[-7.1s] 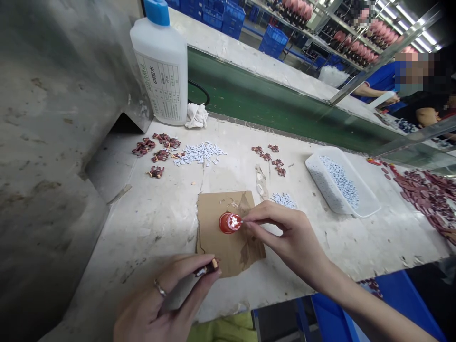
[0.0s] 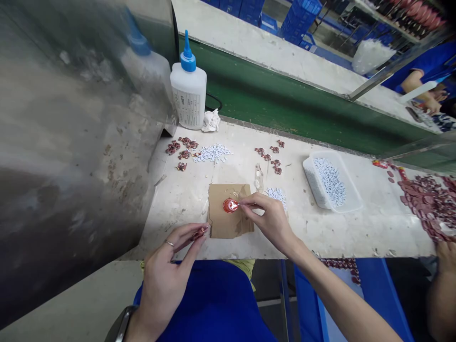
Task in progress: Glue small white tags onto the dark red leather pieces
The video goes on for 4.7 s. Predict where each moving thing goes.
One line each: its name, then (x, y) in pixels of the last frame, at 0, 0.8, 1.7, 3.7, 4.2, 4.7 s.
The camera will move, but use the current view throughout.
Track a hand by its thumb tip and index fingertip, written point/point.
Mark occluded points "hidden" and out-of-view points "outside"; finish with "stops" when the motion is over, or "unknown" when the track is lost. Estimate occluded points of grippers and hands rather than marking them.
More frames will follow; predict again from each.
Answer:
dark red leather piece: (200, 232) (206, 234) (223, 239) hidden hidden hidden
small white tag: (237, 203) (239, 205) (230, 237) hidden hidden hidden
left hand: (204, 238)/(201, 228) (211, 236)/(208, 232) (222, 243)/(226, 235) unknown
right hand: (243, 205)/(238, 207) (245, 207)/(240, 208) (240, 242)/(229, 238) (272, 203)/(267, 204) (276, 213)/(268, 211) (268, 209)/(263, 213)

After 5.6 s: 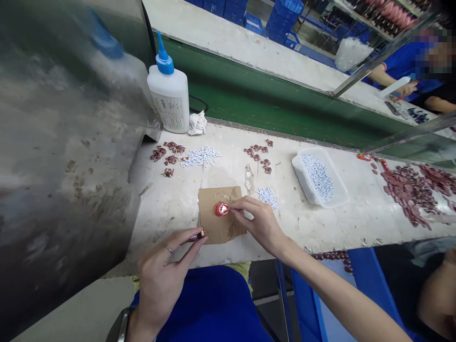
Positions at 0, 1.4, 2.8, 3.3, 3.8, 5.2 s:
dark red leather piece: (197, 237) (224, 240) (272, 163) stops
small white tag: (228, 208) (234, 236) hidden hidden hidden hidden
dark red leather piece: hidden hidden hidden hidden (182, 265) (195, 234)
small white tag: hidden hidden hidden (254, 205) (255, 206) (226, 208)
left hand: (201, 241)/(201, 233) (228, 242)/(231, 236) unknown
right hand: (233, 210)/(227, 211) (243, 244)/(231, 242) (268, 199)/(263, 198) (263, 206)/(256, 208) (259, 209)/(257, 212) (234, 210)/(229, 212)

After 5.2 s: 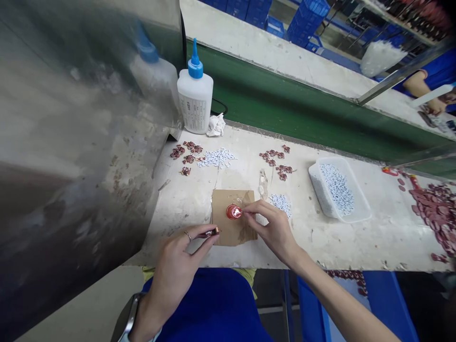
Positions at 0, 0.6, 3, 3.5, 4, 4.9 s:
dark red leather piece: (209, 233) (228, 240) hidden hidden hidden hidden
small white tag: (240, 211) (236, 237) hidden hidden hidden hidden
dark red leather piece: hidden hidden hidden hidden (211, 279) (218, 242)
left hand: (213, 237)/(215, 229) (224, 245)/(230, 239) unknown
right hand: (247, 213)/(242, 215) (244, 243)/(238, 241) (276, 206)/(272, 204) (270, 212)/(265, 211) (257, 213)/(251, 212) (249, 220)/(245, 221)

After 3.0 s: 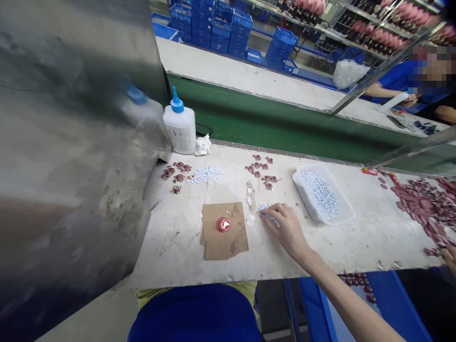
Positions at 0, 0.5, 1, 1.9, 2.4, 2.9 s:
dark red leather piece: hidden hidden (203, 294) (209, 258) (216, 264) (216, 262)
small white tag: hidden hidden (238, 224) (229, 229) (221, 255) (220, 257)
right hand: (264, 216)/(261, 214) (259, 223)/(254, 222) (244, 224)/(239, 224) (234, 232)/(231, 233) (226, 258)/(221, 258) (232, 264)/(214, 261)

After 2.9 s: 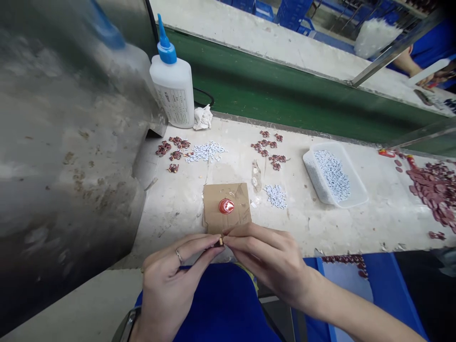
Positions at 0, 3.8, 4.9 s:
dark red leather piece: (218, 242) (243, 128) (243, 128)
right hand: (237, 249)/(216, 246) (279, 222)/(264, 216) (273, 215)/(270, 216)

